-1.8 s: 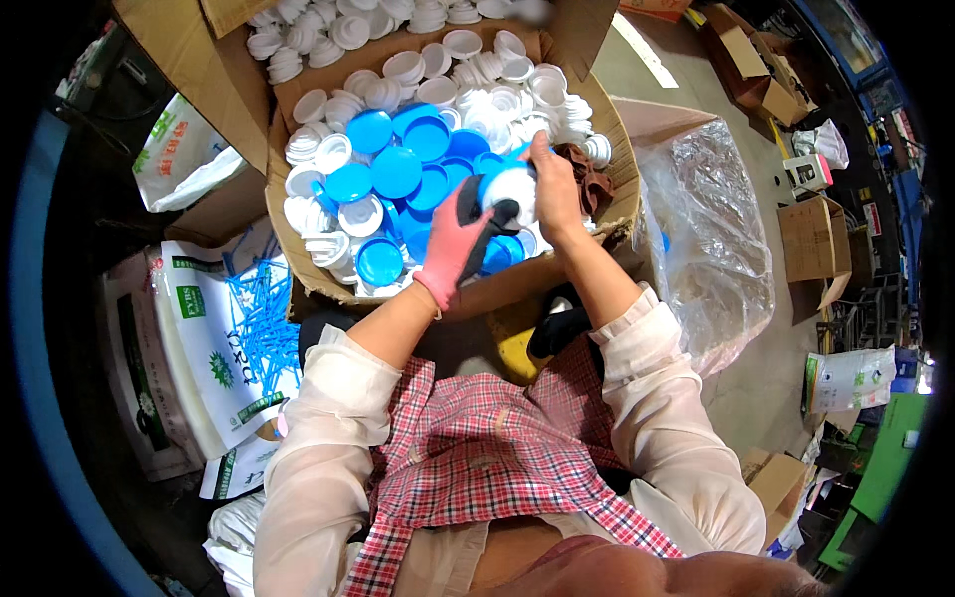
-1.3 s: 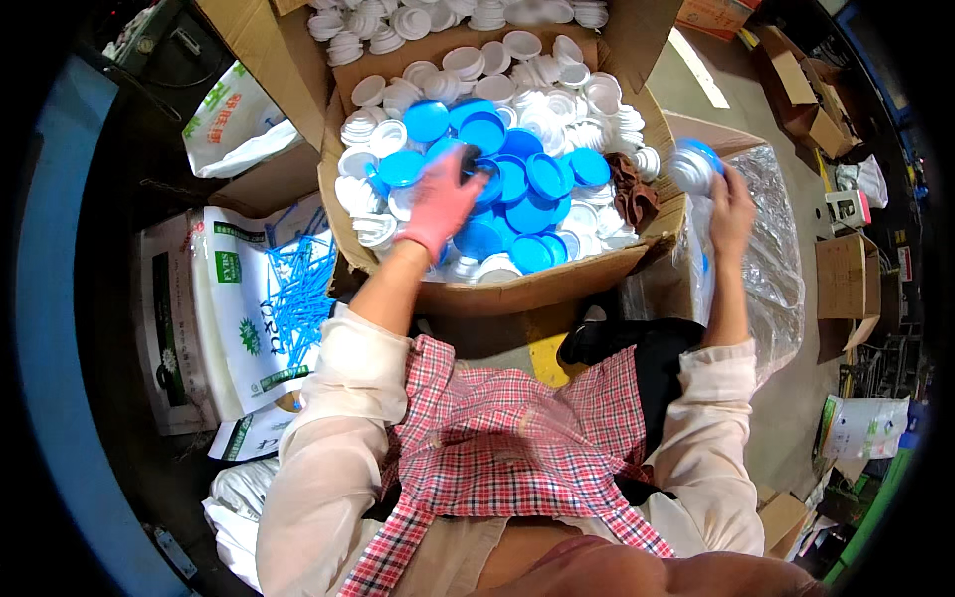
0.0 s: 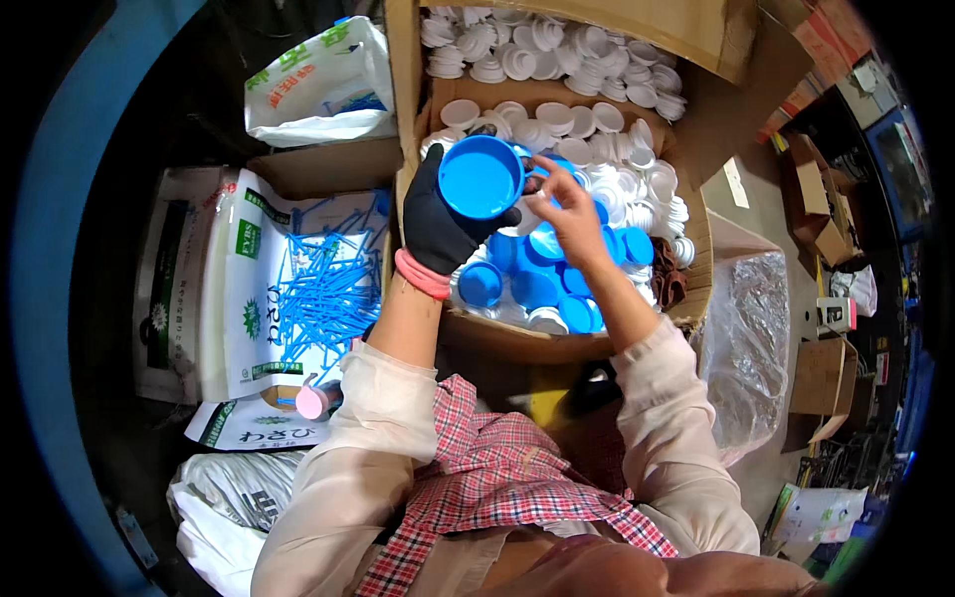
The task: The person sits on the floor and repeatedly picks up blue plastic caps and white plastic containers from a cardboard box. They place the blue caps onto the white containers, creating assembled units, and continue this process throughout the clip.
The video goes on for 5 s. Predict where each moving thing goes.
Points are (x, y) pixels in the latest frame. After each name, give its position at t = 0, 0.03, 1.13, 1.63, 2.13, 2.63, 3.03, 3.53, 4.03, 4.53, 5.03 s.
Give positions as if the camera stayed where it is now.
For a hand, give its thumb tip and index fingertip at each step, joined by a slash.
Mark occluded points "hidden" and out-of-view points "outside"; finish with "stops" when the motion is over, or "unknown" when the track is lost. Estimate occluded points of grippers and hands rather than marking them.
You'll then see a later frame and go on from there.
blue plastic cap: (480, 176) (489, 180) (633, 250) (644, 252) (638, 253) (640, 223) (741, 298) hidden hidden hidden hidden
white ribbed plastic container: (539, 194) (547, 195) (634, 262) (629, 267) (624, 266) (619, 242) (728, 302) hidden hidden hidden hidden
blue plastic cap: (508, 211) (508, 211) (508, 211) (508, 211) (508, 211) (508, 211) (486, 189) (464, 167) (446, 150) (512, 170) (582, 216)
white ribbed plastic container: hidden hidden hidden hidden hidden hidden hidden hidden (442, 249) (573, 230) (636, 279)
white ribbed plastic container: hidden hidden hidden hidden hidden hidden hidden hidden hidden (567, 197) (584, 278)
left hand: (483, 178)/(491, 145) (488, 179)/(499, 148) (623, 269)/(623, 224) (624, 284)/(615, 239) (611, 278)/(609, 246) (606, 241)/(601, 235) (488, 200)/(480, 167) (454, 204)/(456, 187) (434, 173)/(436, 163) (502, 179)/(521, 156) (542, 177)/(584, 185)
right hand: (526, 202)/(541, 202) (539, 209)/(552, 206) (627, 294)/(647, 245) (654, 240)/(642, 236) (661, 221)/(635, 247) (661, 221)/(632, 221) (738, 305)/(740, 304) (715, 313)/(714, 312) (454, 263)/(448, 256) (588, 238)/(592, 216) (629, 302)/(633, 256)

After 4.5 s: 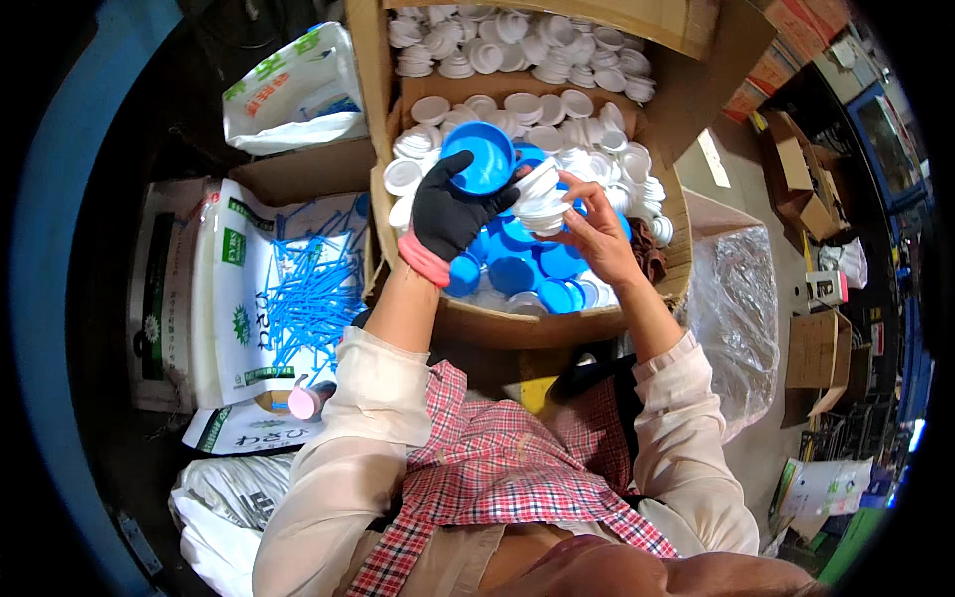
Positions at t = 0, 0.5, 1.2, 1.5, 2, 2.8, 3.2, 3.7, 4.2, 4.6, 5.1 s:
blue plastic cap: (477, 158) (558, 198) (573, 212) (568, 214) (569, 223) (580, 218) (609, 224) (610, 227) (694, 332) hidden hidden
white ribbed plastic container: (543, 213) (609, 257) (622, 239) (607, 232) (594, 236) (588, 233) (601, 244) (601, 244) hidden hidden hidden
blue plastic cap: (463, 275) (463, 275) (463, 275) (463, 275) (463, 275) (463, 275) (463, 275) (463, 275) (458, 278) (500, 215) (513, 178)
white ribbed plastic container: (537, 182) (557, 262) (557, 262) (557, 262) (557, 262) (557, 262) (557, 262) (557, 262) (557, 262) (557, 262) (572, 240)
left hand: (470, 168)/(489, 145) (508, 163)/(552, 169) (519, 164)/(578, 185) (583, 258)/(577, 200) (576, 254)/(582, 207) (586, 252)/(582, 198) (595, 260)/(586, 217) (592, 259)/(585, 224) (449, 251)/(446, 243) (478, 202)/(472, 186) (527, 220)/(511, 159)
right hand: (558, 220)/(561, 198) (605, 281)/(603, 234) (631, 263)/(641, 220) (608, 260)/(612, 212) (580, 265)/(609, 213) (574, 262)/(601, 212) (649, 208)/(609, 222) (629, 215)/(614, 221) (683, 342)/(696, 340) (637, 280)/(636, 261) (570, 257)/(569, 225)

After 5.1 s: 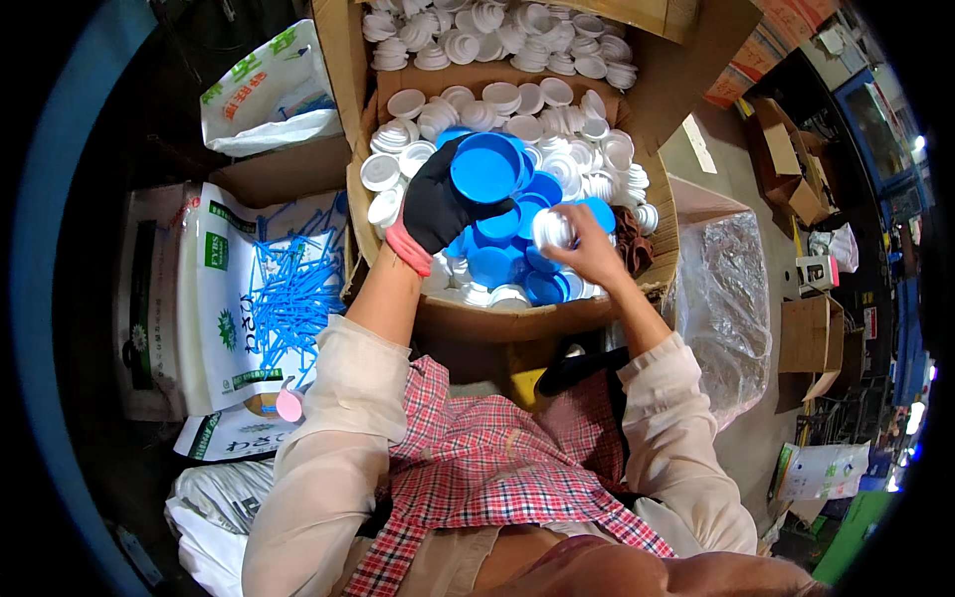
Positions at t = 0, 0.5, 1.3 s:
blue plastic cap: (486, 167) (520, 205) (578, 186)
white ribbed plastic container: (554, 230) (550, 254) (578, 240)
left hand: (505, 210)/(486, 148) (497, 190)/(510, 165) (547, 221)/(547, 170)
right hand: (553, 247)/(550, 214) (569, 279)/(547, 243) (591, 265)/(577, 211)

